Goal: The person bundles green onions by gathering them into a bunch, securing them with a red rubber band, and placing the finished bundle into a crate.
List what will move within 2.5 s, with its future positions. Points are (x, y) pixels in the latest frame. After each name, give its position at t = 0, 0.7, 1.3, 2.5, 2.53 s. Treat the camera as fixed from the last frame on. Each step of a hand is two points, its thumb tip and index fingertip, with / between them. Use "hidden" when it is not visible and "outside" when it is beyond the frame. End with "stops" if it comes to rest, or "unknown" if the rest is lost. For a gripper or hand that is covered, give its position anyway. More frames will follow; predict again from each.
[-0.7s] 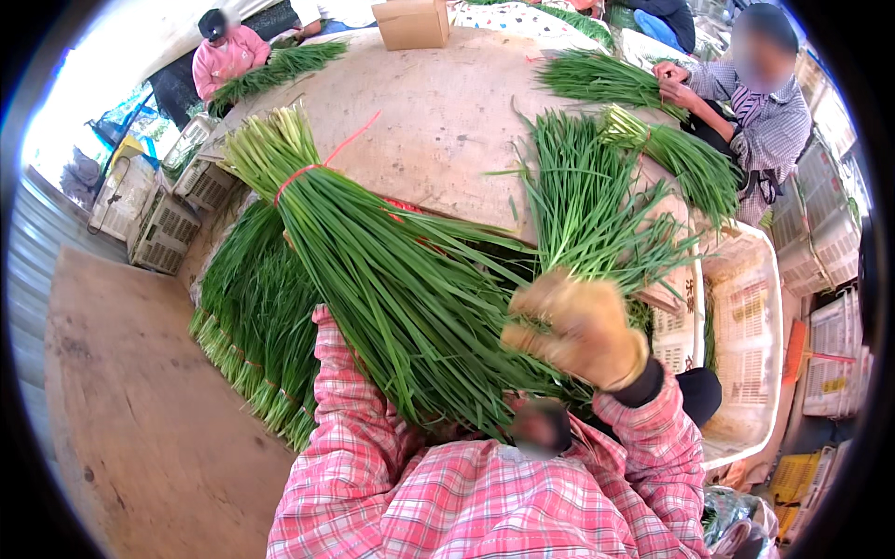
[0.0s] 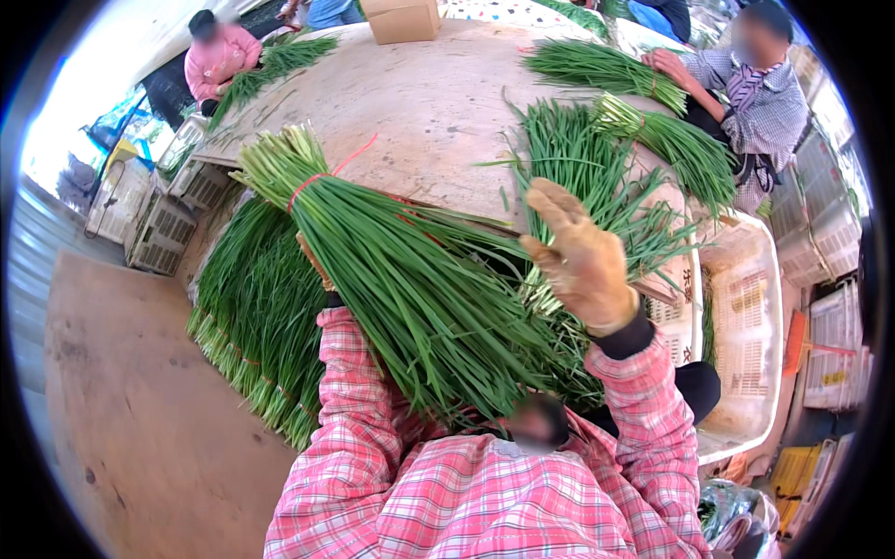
green onion bundle with red band: (380, 266) (408, 232) (407, 207) (428, 220) (419, 223)
left hand: (342, 227)/(329, 208) (313, 192)/(348, 173) (328, 162)/(365, 154) (315, 174)/(350, 161) (311, 178)/(346, 164)
right hand: (527, 239)/(535, 199) (572, 306)/(577, 284) (501, 245)/(510, 248) (559, 309)/(566, 304) (580, 287)/(588, 284)

